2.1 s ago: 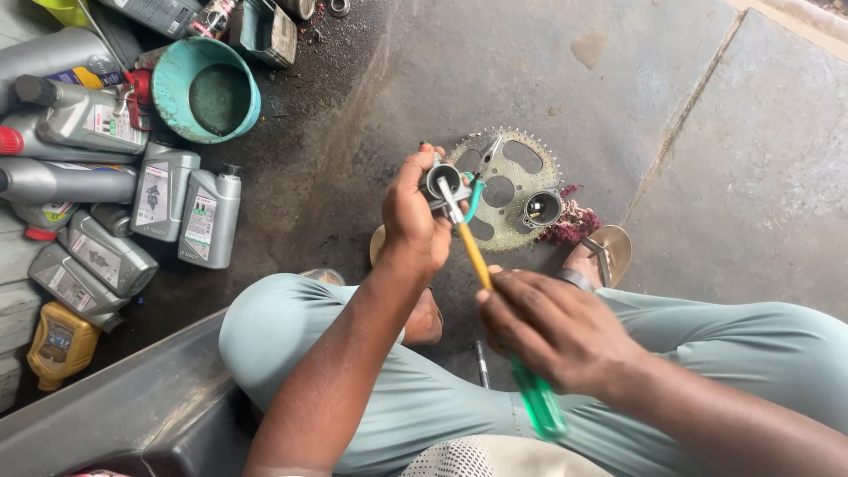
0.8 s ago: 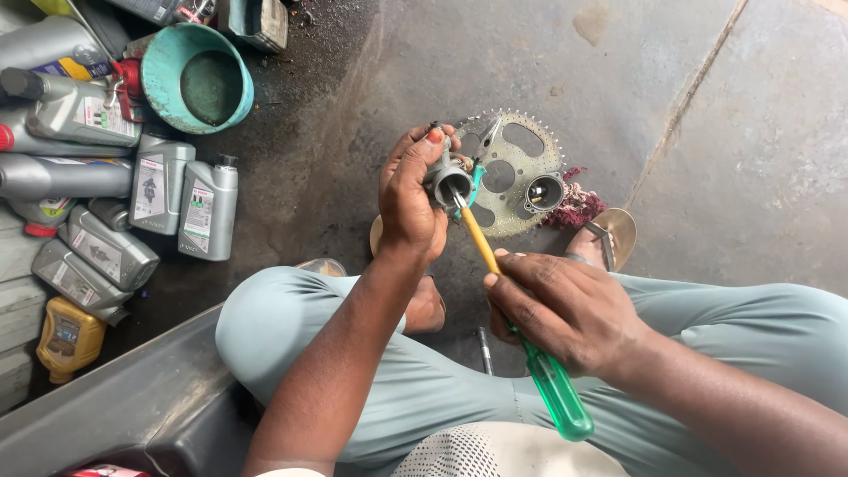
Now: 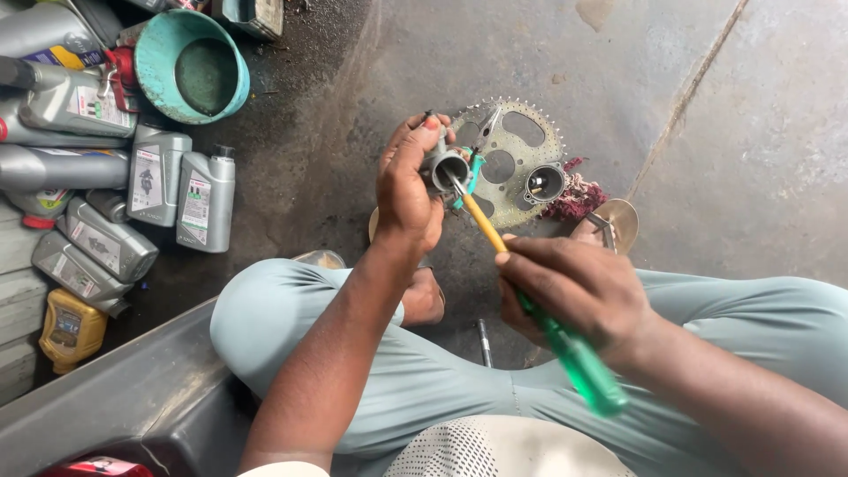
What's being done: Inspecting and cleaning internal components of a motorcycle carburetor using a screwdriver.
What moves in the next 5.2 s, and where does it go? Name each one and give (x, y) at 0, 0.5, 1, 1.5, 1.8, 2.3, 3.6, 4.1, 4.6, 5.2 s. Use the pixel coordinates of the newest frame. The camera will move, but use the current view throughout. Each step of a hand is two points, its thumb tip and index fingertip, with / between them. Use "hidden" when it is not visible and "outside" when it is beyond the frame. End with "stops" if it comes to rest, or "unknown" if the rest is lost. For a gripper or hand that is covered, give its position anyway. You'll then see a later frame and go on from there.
metal carburetor body: (448, 164) (462, 175) (462, 179) (443, 169) (465, 182) (458, 176) (461, 182) (457, 170) (464, 171) (469, 170)
green-handled screwdriver with yellow shaft: (525, 289) (546, 288) (549, 286) (504, 296) (609, 274) (528, 309) (741, 207) (709, 143) (629, 115) (590, 176)
left hand: (430, 128)/(446, 124) (446, 134)/(461, 129) (442, 138)/(452, 131) (421, 131)/(432, 126) (452, 140)/(461, 131) (437, 136)/(447, 129) (445, 138)/(472, 133) (434, 130)/(458, 130) (442, 132)/(462, 132) (449, 133)/(466, 134)
right hand: (506, 281)/(508, 258) (522, 269)/(524, 252) (514, 281)/(521, 257) (500, 304)/(498, 276) (571, 265)/(578, 252) (500, 295)/(505, 272) (759, 199)/(745, 197) (697, 134)/(726, 87) (633, 138)/(641, 124) (604, 147)/(601, 151)

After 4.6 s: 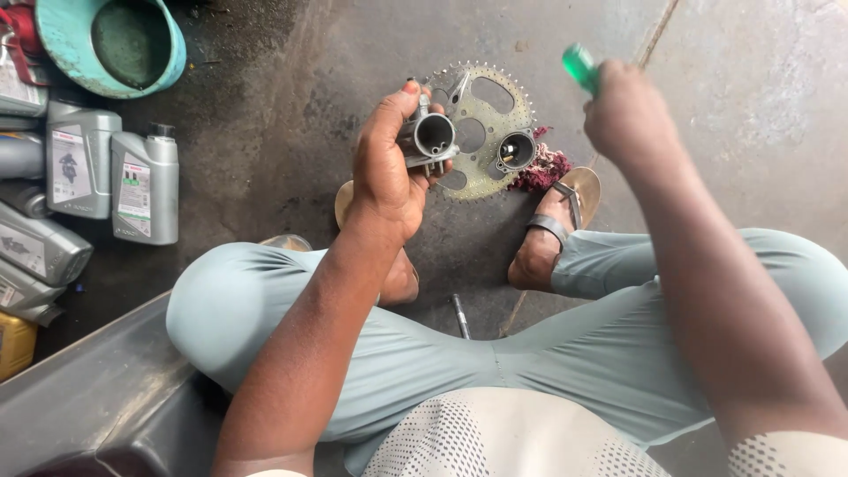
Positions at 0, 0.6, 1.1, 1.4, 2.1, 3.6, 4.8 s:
metal carburetor body: (431, 135) (435, 135) (442, 137) (440, 139) (439, 138) (436, 139) (472, 160)
green-handled screwdriver with yellow shaft: (590, 80) (553, 145) (561, 162) (565, 171) (577, 198) hidden hidden
left hand: (405, 90)/(426, 93) (412, 91)/(430, 96) (420, 92)/(438, 105) (420, 94)/(437, 105) (418, 91)/(433, 101) (414, 91)/(430, 100) (462, 115)/(482, 102)
right hand: (595, 103)/(602, 88) (566, 115)/(563, 120) (514, 146)/(511, 149) (513, 145)/(517, 150) (517, 140)/(526, 135) (505, 154)/(509, 157) (568, 150)/(587, 142)

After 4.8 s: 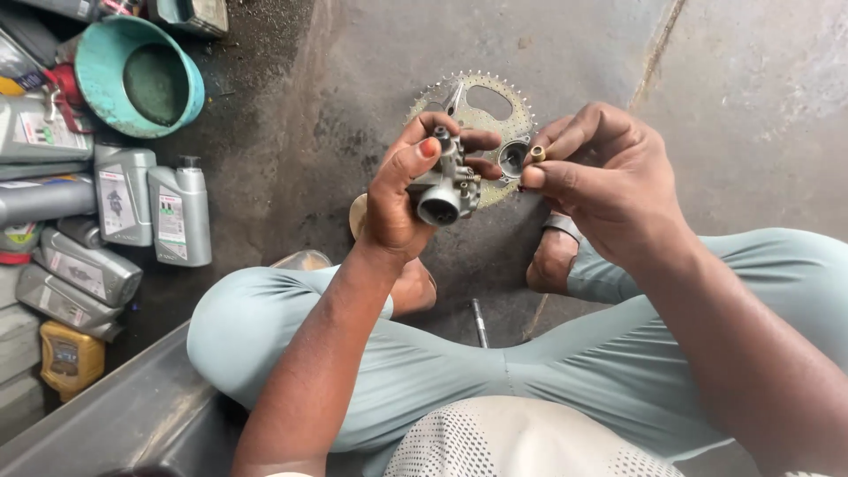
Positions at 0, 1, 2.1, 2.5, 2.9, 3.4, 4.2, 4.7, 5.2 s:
metal carburetor body: (447, 186) (443, 177) (446, 176) (427, 156) (425, 153) (433, 169) (472, 205) (467, 194) (466, 199)
small brass threaded fitting: (537, 154) hidden hidden (539, 151) (534, 153) hidden hidden (550, 125) (504, 151)
grey metal hex plug: hidden hidden hidden (544, 168) (543, 164) (533, 145) hidden hidden hidden
left hand: (429, 146)/(454, 127) (391, 142)/(442, 110) (394, 139)/(464, 157) (376, 131)/(433, 130) (376, 131)/(429, 130) (399, 136)/(445, 129) (478, 160)/(498, 158) (467, 151)/(483, 147) (463, 159)/(484, 146)
right hand: (539, 170)/(559, 161) (542, 143)/(522, 152) (494, 198)/(491, 122) (569, 151)/(537, 120) (563, 160)/(528, 125) (569, 120)/(523, 132) (531, 139)/(510, 119) (571, 110)/(551, 111) (528, 157)/(516, 140)

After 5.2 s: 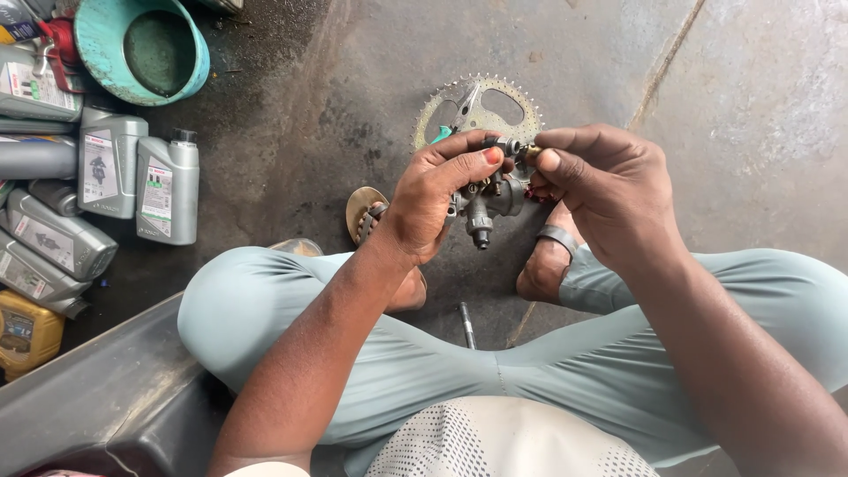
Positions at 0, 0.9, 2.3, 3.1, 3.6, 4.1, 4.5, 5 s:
metal carburetor body: (486, 196) (487, 195) (479, 188) (457, 163) stops
grey metal hex plug: hidden hidden (535, 167) (525, 141) (549, 187) hidden hidden hidden
tiny brass jet: hidden hidden hidden hidden (539, 168) (515, 184) (497, 196) (484, 184)
left hand: (489, 155)/(508, 145) (490, 155)/(508, 149) (479, 149)/(489, 143) (436, 122)/(454, 122) (419, 118)/(445, 118) (423, 118)/(446, 121) stops
right hand: (555, 159)/(544, 142) (556, 158)/(555, 152) (558, 166)/(550, 150) (555, 135)/(526, 130) (578, 147)/(558, 154) (538, 160)/(522, 165) (513, 193)/(500, 184) (498, 201)/(489, 183)

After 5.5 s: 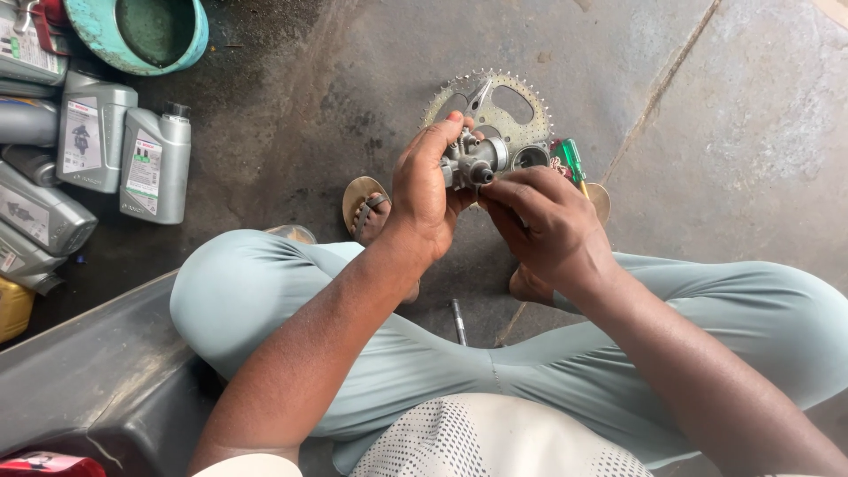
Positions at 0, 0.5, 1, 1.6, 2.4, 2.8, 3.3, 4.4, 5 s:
metal carburetor body: (474, 158) (470, 156) (467, 155) (478, 155) (490, 161) (481, 153) (483, 157) (484, 151) (462, 141)
grey metal hex plug: hidden hidden (527, 180) (493, 178) (510, 174) (498, 167) (499, 172) (511, 161) (599, 127)
left hand: (449, 120)/(469, 121) (443, 118)/(463, 123) (439, 113)/(464, 121) (447, 112)/(476, 129) (485, 132)/(483, 155) (463, 116)/(479, 148) (475, 127)/(474, 148) (467, 120)/(479, 146) (430, 102)/(467, 115)
right hand: (487, 208)/(490, 186) (491, 212)/(479, 188) (553, 167)/(534, 159) (502, 201)/(497, 175) (518, 194)/(519, 172) (507, 181)/(510, 160) (511, 183)/(512, 165) (528, 159)/(529, 151) (604, 109)/(601, 101)

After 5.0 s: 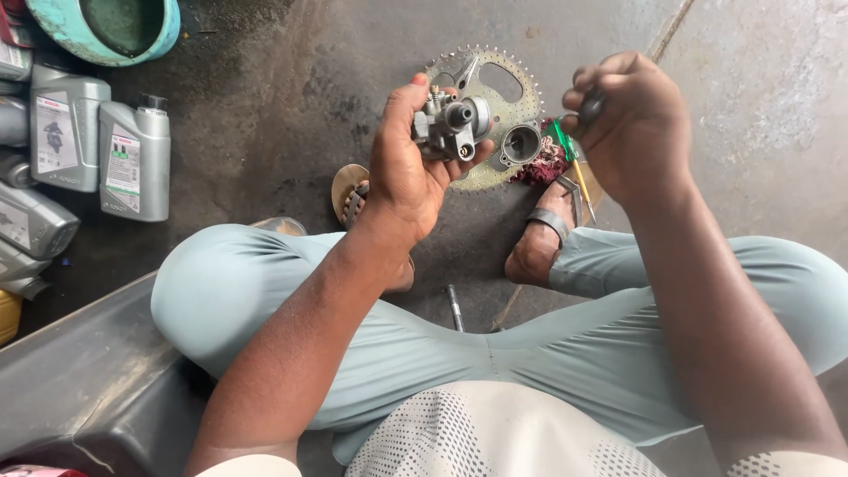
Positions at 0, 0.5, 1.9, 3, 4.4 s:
metal carburetor body: (450, 125) (461, 134) (462, 132) (457, 133) (456, 145)
left hand: (416, 83)/(455, 97) (428, 90)/(457, 106) (429, 93)/(457, 105) (425, 90)/(459, 108) (426, 105)/(448, 116)
right hand: (595, 88)/(592, 79) (515, 155)/(534, 156) (526, 136)/(521, 119) (484, 158)/(487, 148) (488, 175)/(468, 155)

